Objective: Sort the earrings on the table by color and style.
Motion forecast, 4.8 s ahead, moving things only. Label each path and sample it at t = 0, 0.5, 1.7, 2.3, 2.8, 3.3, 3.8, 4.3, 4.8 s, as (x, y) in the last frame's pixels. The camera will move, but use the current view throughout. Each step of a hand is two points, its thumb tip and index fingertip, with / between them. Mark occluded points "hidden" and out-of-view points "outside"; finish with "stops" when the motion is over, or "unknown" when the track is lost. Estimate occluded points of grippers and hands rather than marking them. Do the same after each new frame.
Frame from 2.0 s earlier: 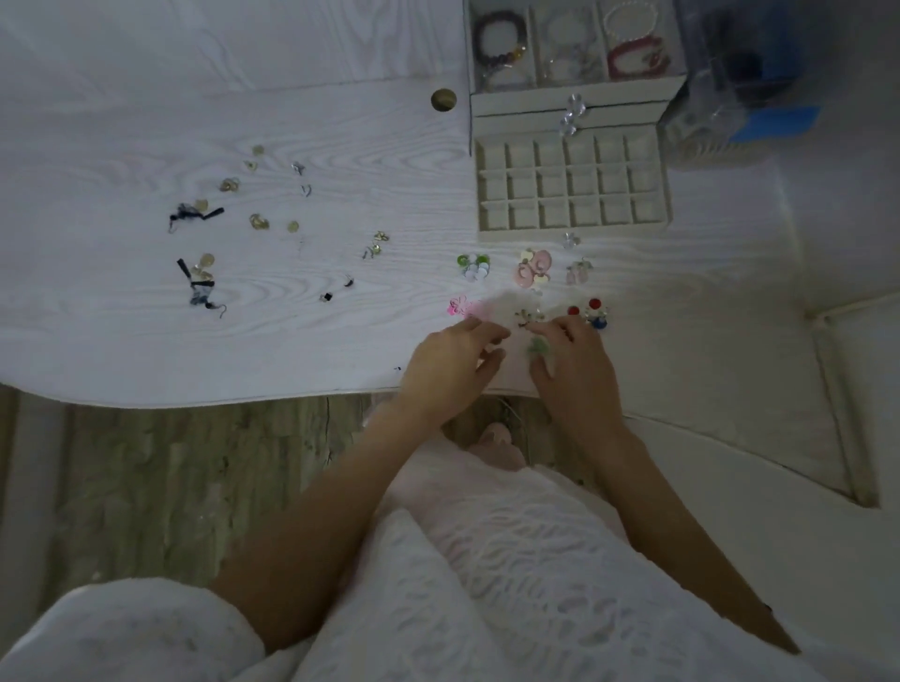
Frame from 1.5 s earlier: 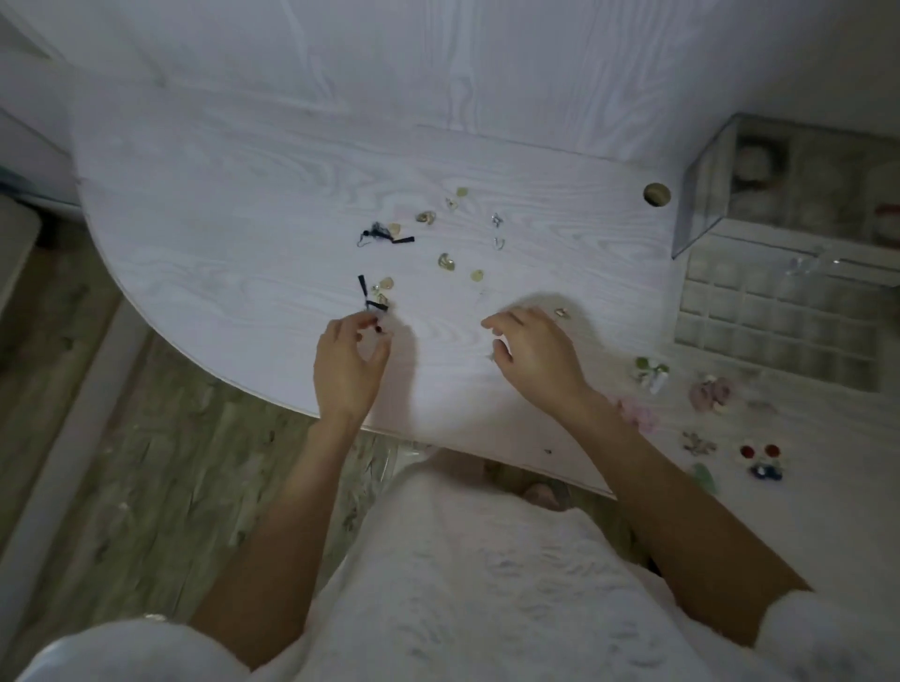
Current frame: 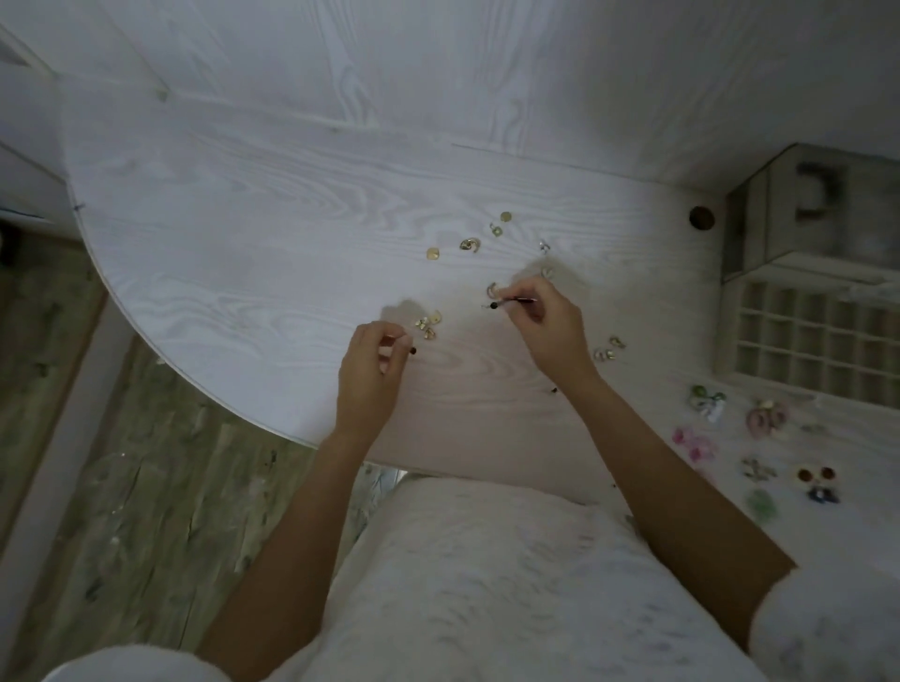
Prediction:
black ribbon dangle earring: (398, 349) (455, 381) (599, 430) (637, 425) stops
black ribbon dangle earring: (512, 301) (532, 331) (647, 416) (646, 423) stops
small black stud earring: (555, 391) (555, 391) (555, 391) (555, 391) (555, 391) (548, 384) (492, 370) stops
small dark and silver earring: (577, 381) (577, 381) (577, 381) (577, 381) (577, 381) (565, 364) (553, 358) stops
left hand: (405, 336)/(407, 339) (448, 373)/(448, 365) (576, 440)/(584, 395) (628, 439)/(635, 401) (537, 405)/(535, 393) (546, 385)/(545, 382) (484, 345)/(486, 339) (432, 337)/(418, 317) (443, 337)/(440, 330)
right hand: (508, 303)/(504, 300) (536, 330)/(534, 327) (682, 427)/(663, 387) (648, 434)/(638, 402) (620, 399)/(608, 377) (574, 367)/(569, 366) (560, 360)/(556, 361) (551, 358)/(546, 355) (553, 364)/(545, 356)

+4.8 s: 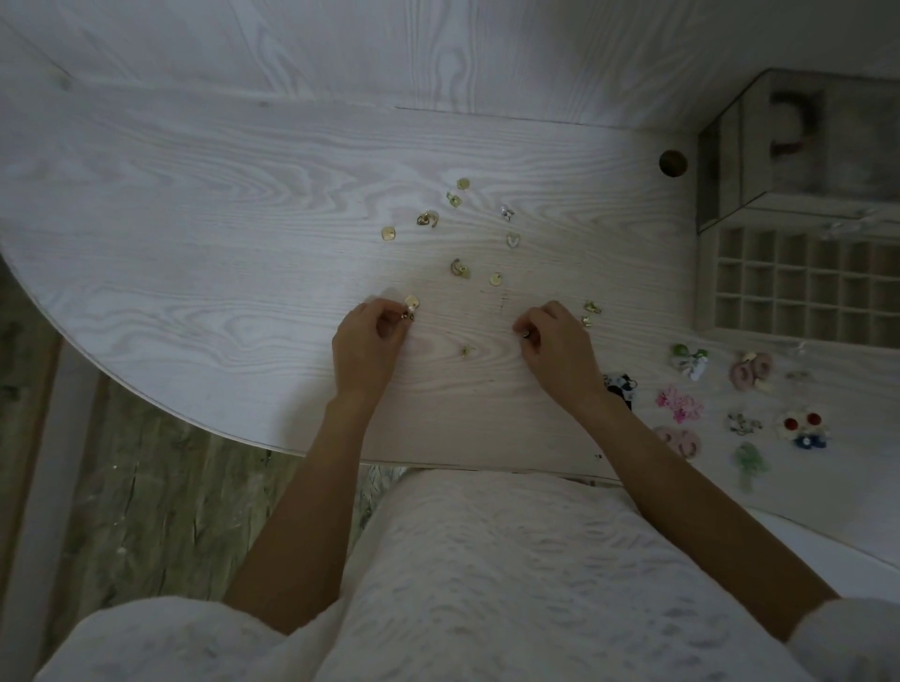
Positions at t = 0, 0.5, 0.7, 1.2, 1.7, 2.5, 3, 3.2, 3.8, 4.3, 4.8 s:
gold and pearl cluster earring: (402, 312) (382, 297) (388, 304) (393, 305) (497, 292) (646, 321) stops
gold and pearl cluster earring: (508, 214) (508, 214) (508, 214) (500, 220) (617, 261) (657, 321) stops
silver heart earring: (512, 240) (512, 240) (512, 240) (512, 240) (512, 240) (512, 240) (512, 240) (512, 240) (512, 240) (522, 242) (634, 277)
left hand: (408, 322)/(405, 316) (380, 308)/(379, 303) (381, 311)/(381, 305) (391, 310)/(390, 304) (492, 292)/(489, 290) (638, 315)/(646, 290) (569, 334)/(582, 323) (524, 330)/(524, 314) (544, 314)/(544, 307) (545, 309)/(546, 311) (583, 270)/(580, 265)
right hand: (527, 338)/(518, 330) (516, 329)/(511, 323) (515, 295)/(510, 289) (508, 224)/(500, 219) (620, 262)/(617, 258) (671, 344)/(669, 297) (669, 330)/(658, 298) (623, 328)/(612, 292) (596, 321)/(600, 307) (554, 257)/(526, 242) (638, 282)/(637, 275)

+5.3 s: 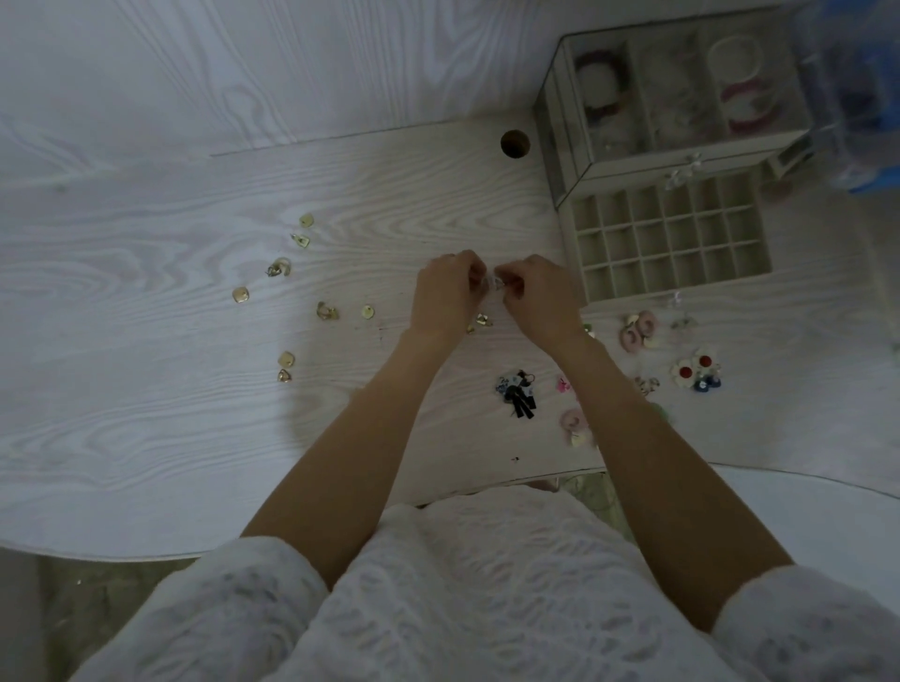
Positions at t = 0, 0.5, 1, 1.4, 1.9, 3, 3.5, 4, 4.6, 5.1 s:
gold disc earring: (240, 295) (240, 295) (240, 295) (240, 295) (240, 295) (240, 295) (240, 295) (240, 295) (240, 295) (281, 320)
small yellow round earring: (368, 311) (368, 311) (368, 311) (371, 311) (337, 343) (490, 350) (501, 348) stops
small yellow round earring: (307, 221) (307, 221) (307, 221) (307, 221) hidden (523, 333) (511, 342) stops
left hand: (482, 284)/(478, 278) (408, 303)/(417, 294) (356, 333)/(351, 311) (368, 317)/(371, 312) (334, 351)/(335, 347) (482, 352)/(487, 347) (474, 359)/(486, 322) (287, 366)/(275, 345) (283, 364)/(282, 358) (286, 365)/(282, 352)
right hand: (516, 284)/(500, 269) (514, 302)/(499, 289) (447, 333)/(443, 330) (430, 320)/(423, 311) (314, 222)/(296, 213) (529, 336)/(521, 322) (528, 345)/(517, 323) (418, 354)/(406, 345) (262, 294)/(243, 285) (303, 327)/(293, 321)

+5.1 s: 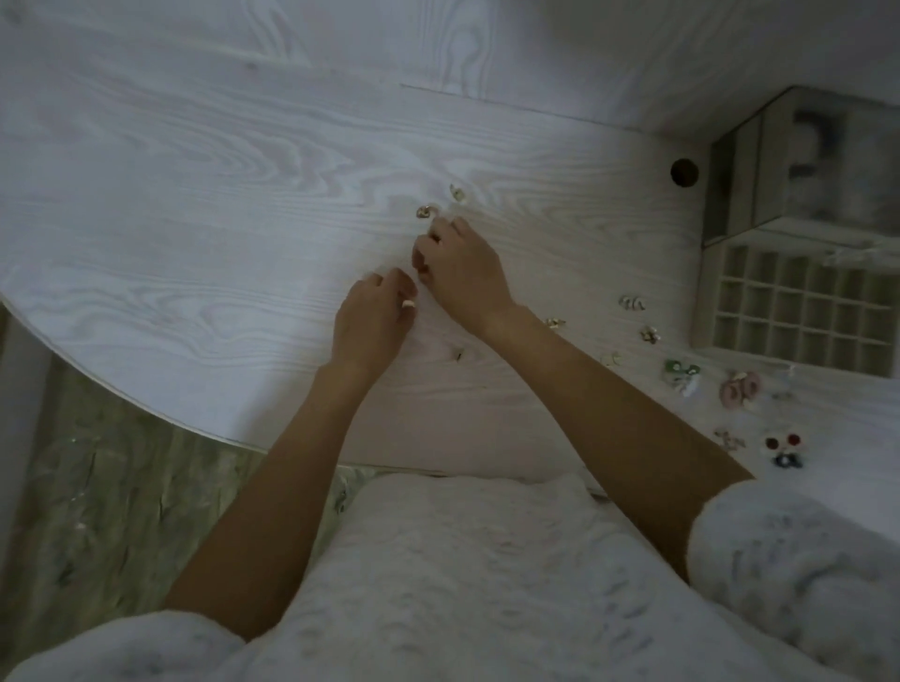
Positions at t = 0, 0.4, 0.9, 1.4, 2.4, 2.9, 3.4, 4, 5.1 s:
gold disc earring: (408, 302) (498, 344) (530, 369) (559, 392) (570, 390) stops
gold disc earring: (418, 262) (566, 387) (569, 376) stops
gold crescent earring: (458, 266) (458, 266) (458, 266) (458, 266) (458, 266) (444, 258) hidden hidden (437, 273)
small gold-backed black stud earring: (466, 272) (466, 272) (466, 272) (466, 272) (466, 272) (466, 272) (464, 273) (479, 291) (465, 310)
left hand: (407, 305)/(407, 292) (493, 351)/(498, 341) (552, 408)/(551, 403) (555, 399)/(557, 388) (452, 300)/(445, 271) (435, 276)/(433, 260) (461, 273)/(452, 270) (474, 292)/(477, 288) (452, 350)/(451, 347)
right hand: (434, 275)/(429, 266) (567, 387)/(569, 386) (583, 380)/(571, 373) (585, 386)/(571, 365) (556, 321)/(550, 321) (559, 321)/(555, 315) (558, 321)/(553, 315) (560, 328)/(556, 317) (552, 346)/(539, 331)

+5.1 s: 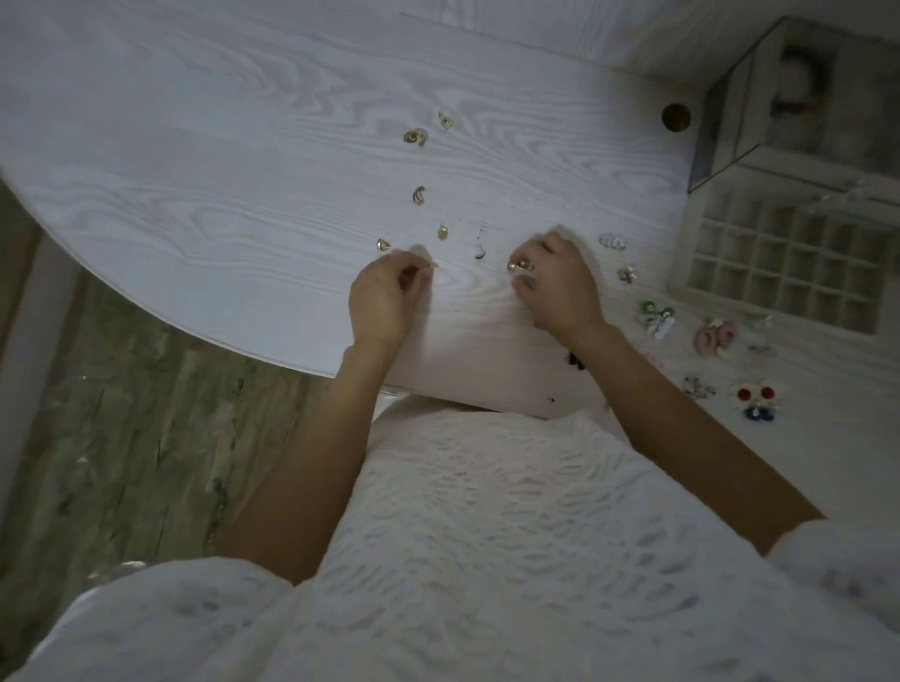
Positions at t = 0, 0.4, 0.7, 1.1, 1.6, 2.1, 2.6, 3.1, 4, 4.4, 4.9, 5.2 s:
small black stud earring: (432, 264) (418, 269) (420, 275) (422, 283) (426, 293) (452, 293) (506, 350) (523, 377) stops
small gold-backed black stud earring: (442, 232) (442, 232) (442, 232) (441, 247) (456, 280) (491, 309) (529, 365) (530, 373) stops
pale gold triangular earring: (444, 121) (444, 121) (444, 121) (444, 121) (444, 121) (444, 121) (444, 121) (444, 121) (444, 121) (468, 146) (497, 177) (522, 208)
left hand: (425, 268)/(426, 267) (413, 268)/(409, 265) (410, 275)/(405, 275) (418, 283)/(414, 290) (416, 295)/(431, 264) (442, 302)/(448, 292) (503, 358)/(506, 344) (516, 373)/(526, 360) (379, 249)/(375, 227) (382, 251)/(382, 243) (393, 252)/(391, 243) (444, 250)/(443, 238)
right hand: (526, 276)/(516, 262) (511, 249)/(495, 233) (438, 232)/(442, 209) (447, 248)/(444, 243) (458, 284)/(462, 278) (485, 308)/(503, 304) (524, 364)/(544, 364) (535, 375)/(537, 361) (455, 225)/(442, 208) (460, 143)/(442, 110) (502, 181)/(497, 182) (522, 214)/(522, 202)

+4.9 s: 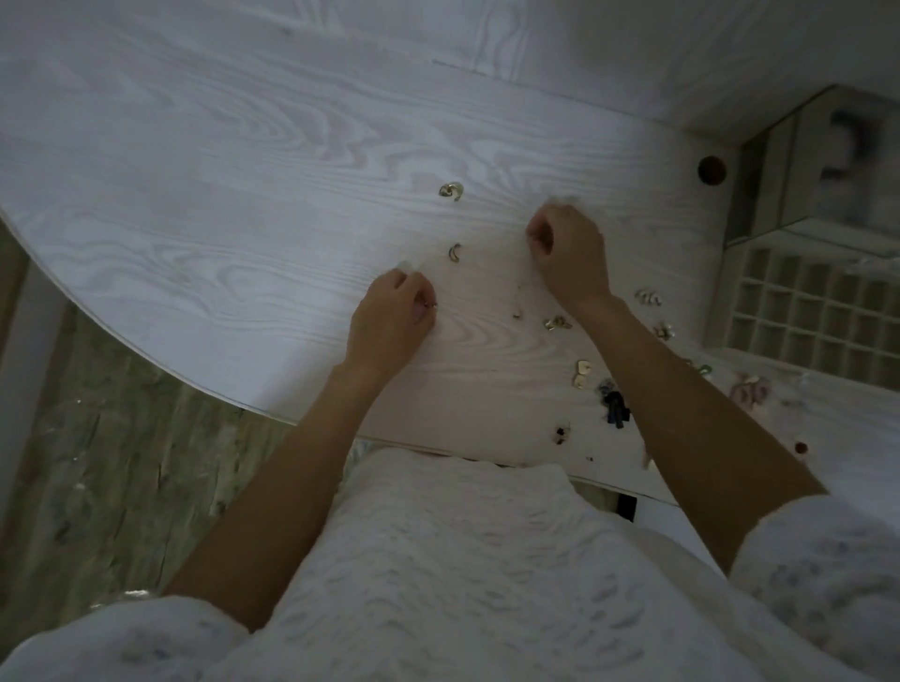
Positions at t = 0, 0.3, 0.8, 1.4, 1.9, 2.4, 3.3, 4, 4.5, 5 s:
small dark and silver earring: (516, 315) (516, 315) (508, 315) (497, 319) (487, 321) (478, 324) stops
gold crescent earring: (454, 253) (454, 253) (454, 253) (454, 253) (454, 253) (457, 245) (592, 295) (607, 309) (568, 282) hidden
gold crescent earring: (456, 190) (456, 190) (456, 190) (456, 190) (456, 190) (479, 197) (623, 301) (616, 313) (571, 286) hidden
pale gold triangular earring: (533, 233) (557, 263) (555, 277) (561, 276) hidden hidden hidden hidden hidden hidden
left hand: (428, 311)/(425, 302) (482, 312)/(481, 299) (501, 314)/(503, 314) (489, 324)/(490, 321) (475, 323)/(479, 321) (457, 260)/(453, 244) (592, 299)/(596, 286) (609, 288)/(613, 281) (454, 300)/(459, 289) (448, 320)/(447, 296)
right hand: (539, 239)/(534, 239) (558, 271)/(558, 258) (559, 278)/(554, 276) (563, 283)/(563, 276) (508, 230)/(496, 211) (488, 191)/(485, 194) (628, 293)/(627, 294) (626, 308)/(625, 296) (605, 305)/(596, 289) (549, 274)/(546, 275)

